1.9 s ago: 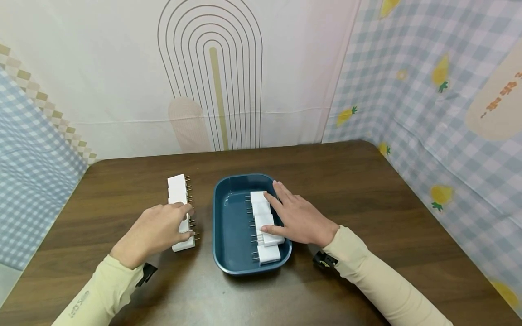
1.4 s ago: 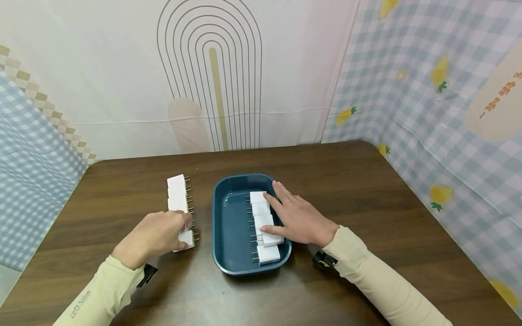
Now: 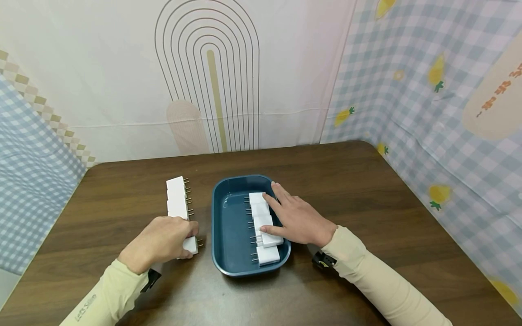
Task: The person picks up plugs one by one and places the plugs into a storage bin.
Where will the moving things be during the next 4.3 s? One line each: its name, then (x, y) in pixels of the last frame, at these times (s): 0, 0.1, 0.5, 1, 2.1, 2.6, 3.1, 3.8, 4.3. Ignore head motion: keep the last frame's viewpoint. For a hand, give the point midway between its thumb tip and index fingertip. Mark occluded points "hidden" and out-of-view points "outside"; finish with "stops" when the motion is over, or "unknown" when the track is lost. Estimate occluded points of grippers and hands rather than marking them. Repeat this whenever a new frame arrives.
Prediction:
white plug adapter: (190, 244) (191, 244) (191, 240) (192, 235) (217, 231) (226, 235) (230, 240) (234, 247) (235, 252)
left hand: (193, 250) (193, 249) (195, 243) (196, 235) (226, 228) (235, 233) (240, 238) (241, 248) (240, 254)

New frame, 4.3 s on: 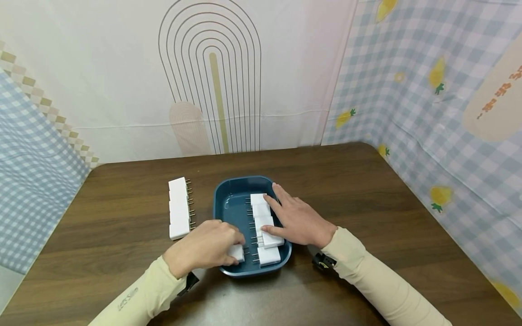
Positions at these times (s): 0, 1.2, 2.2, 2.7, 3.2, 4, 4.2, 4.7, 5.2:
left hand: (241, 254) (247, 259) (232, 225) (206, 219) (190, 226) (186, 230) (185, 231) (187, 234) (188, 235)

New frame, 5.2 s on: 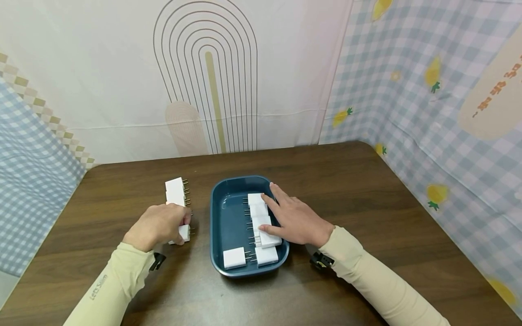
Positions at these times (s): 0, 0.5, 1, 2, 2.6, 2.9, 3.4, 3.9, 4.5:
white plug adapter: (184, 233) (184, 233) (188, 229) (196, 219) (210, 218) (220, 220) (229, 229) (232, 232) (232, 235)
left hand: (185, 236) (187, 235) (189, 231) (201, 219) (218, 217) (228, 220) (237, 227) (239, 231) (239, 234)

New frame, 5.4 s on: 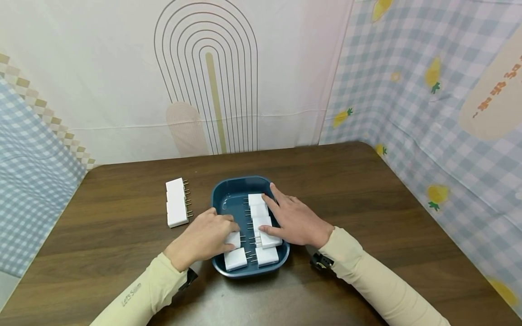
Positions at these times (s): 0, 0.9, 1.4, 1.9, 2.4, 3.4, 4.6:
left hand: (240, 241) (241, 245) (241, 245) (241, 243) (229, 220) (199, 211) (188, 217)

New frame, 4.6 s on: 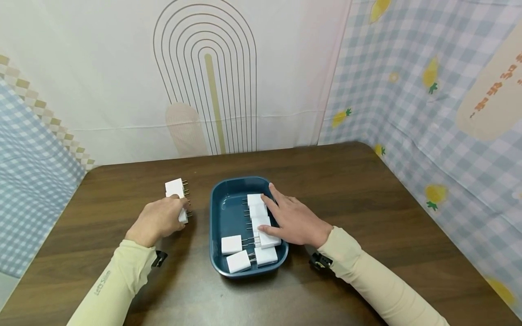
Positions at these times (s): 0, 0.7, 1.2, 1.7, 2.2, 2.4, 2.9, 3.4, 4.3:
white plug adapter: (182, 216) (182, 218) (183, 218) (183, 219) (183, 220) (183, 219) (187, 217) (190, 214) (198, 211)
left hand: (187, 217) (187, 217) (186, 220) (188, 221) (187, 221) (187, 221) (188, 219) (193, 215) (203, 208)

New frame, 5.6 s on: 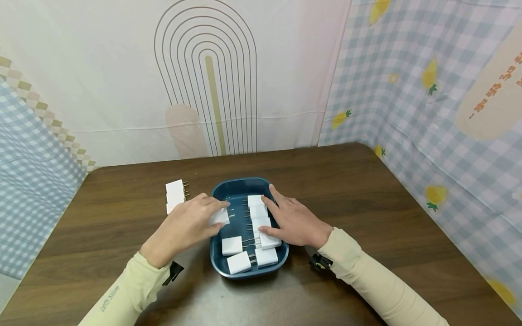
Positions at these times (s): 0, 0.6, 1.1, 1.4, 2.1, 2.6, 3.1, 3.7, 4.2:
white plug adapter: (220, 217) (228, 220) (230, 221) (231, 223) (230, 225) (230, 227) (231, 229) stops
left hand: (228, 216) (235, 220) (237, 221) (238, 223) (237, 225) (238, 228) stops

